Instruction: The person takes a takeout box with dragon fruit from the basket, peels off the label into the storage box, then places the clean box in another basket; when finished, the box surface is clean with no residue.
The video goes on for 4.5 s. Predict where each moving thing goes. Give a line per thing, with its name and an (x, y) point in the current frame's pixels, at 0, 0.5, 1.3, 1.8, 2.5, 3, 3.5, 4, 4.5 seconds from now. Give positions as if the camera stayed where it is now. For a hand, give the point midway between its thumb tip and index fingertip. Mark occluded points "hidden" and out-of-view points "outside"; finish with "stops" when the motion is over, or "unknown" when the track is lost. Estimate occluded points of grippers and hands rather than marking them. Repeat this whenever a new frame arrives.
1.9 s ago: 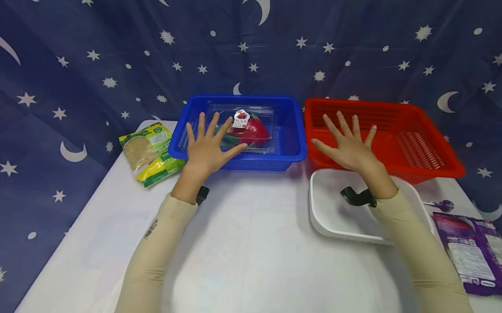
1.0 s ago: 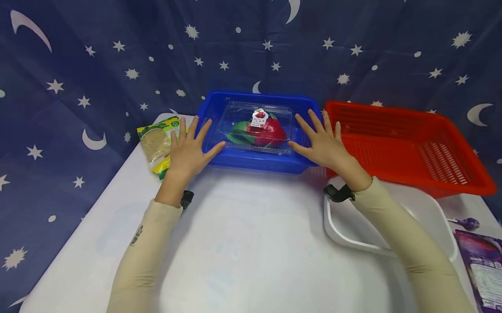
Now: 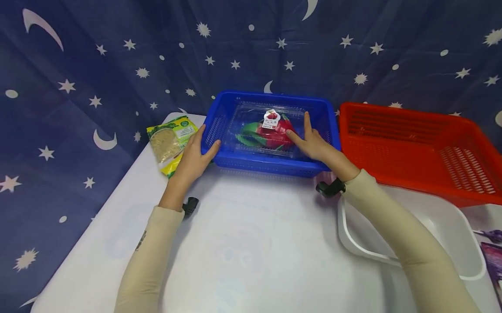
clear plastic takeout box with dragon fruit: (267, 130) (268, 129) (270, 128) (272, 128) (272, 132) (272, 125) (280, 119) (289, 116) (290, 125)
white dragon fruit sticker label: (271, 119) (271, 119) (273, 117) (273, 117) (272, 119) (275, 111) (285, 103) (296, 100) (298, 106)
right hand: (296, 121) (298, 122) (301, 117) (303, 114) (303, 117) (308, 110) (320, 104) (333, 103) (338, 108)

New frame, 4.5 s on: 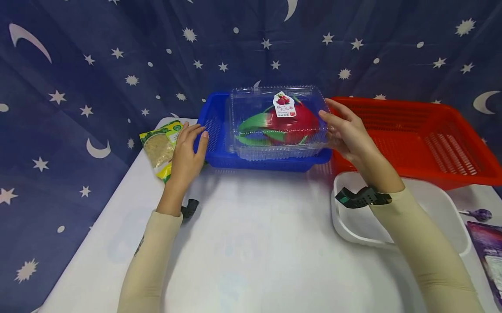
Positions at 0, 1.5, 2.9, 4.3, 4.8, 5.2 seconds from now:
clear plastic takeout box with dragon fruit: (279, 123) (282, 160) (269, 202) (265, 204) stops
white dragon fruit sticker label: (284, 104) (286, 145) (273, 193) stops
left hand: (205, 130) (222, 140) (222, 178) (225, 182) stops
right hand: (321, 104) (335, 149) (316, 201) (310, 206) (316, 221) (326, 229)

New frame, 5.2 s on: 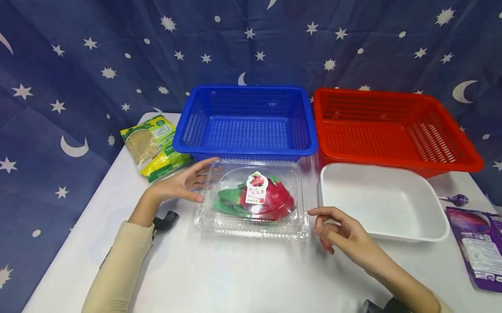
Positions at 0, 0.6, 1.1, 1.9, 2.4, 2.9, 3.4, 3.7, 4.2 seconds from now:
right hand: (313, 221) (290, 207) (274, 186) (259, 178) (260, 180) (262, 183) (265, 186) stops

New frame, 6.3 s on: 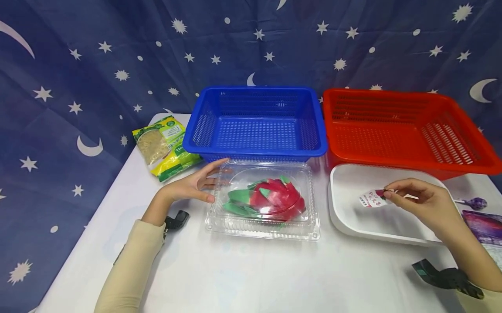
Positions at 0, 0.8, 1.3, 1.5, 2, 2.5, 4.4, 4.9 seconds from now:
clear plastic takeout box with dragon fruit: (264, 199) (264, 199) (264, 199) (264, 199) (262, 201) (267, 204) (280, 204) (295, 184)
left hand: (222, 177) (222, 177) (222, 177) (222, 178) (223, 179) (224, 186) (230, 176) (237, 157)
right hand: (385, 194) (384, 206) (385, 204) (387, 203) (418, 197) (461, 176) (485, 158) (483, 158)

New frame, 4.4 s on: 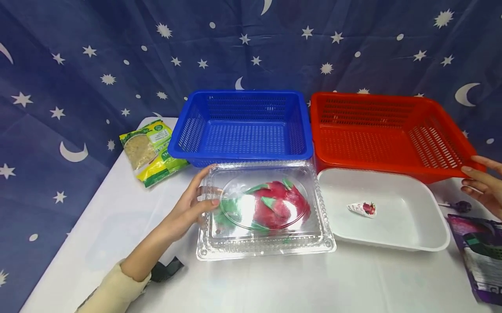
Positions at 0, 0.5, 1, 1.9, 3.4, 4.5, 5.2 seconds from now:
clear plastic takeout box with dragon fruit: (264, 209) (278, 189) (291, 164) (333, 136) (374, 113) (387, 132) (388, 134)
left hand: (214, 181) (220, 163) (234, 141) (278, 114) (336, 93) (361, 111) (359, 122)

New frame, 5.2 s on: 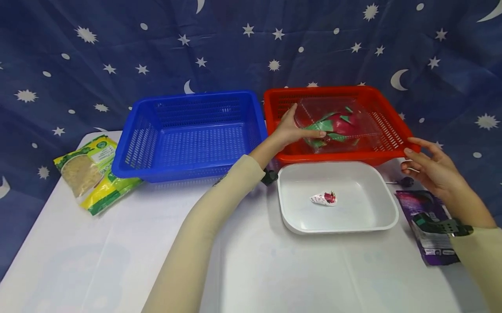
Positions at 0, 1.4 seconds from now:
right hand: (407, 145) (421, 141)

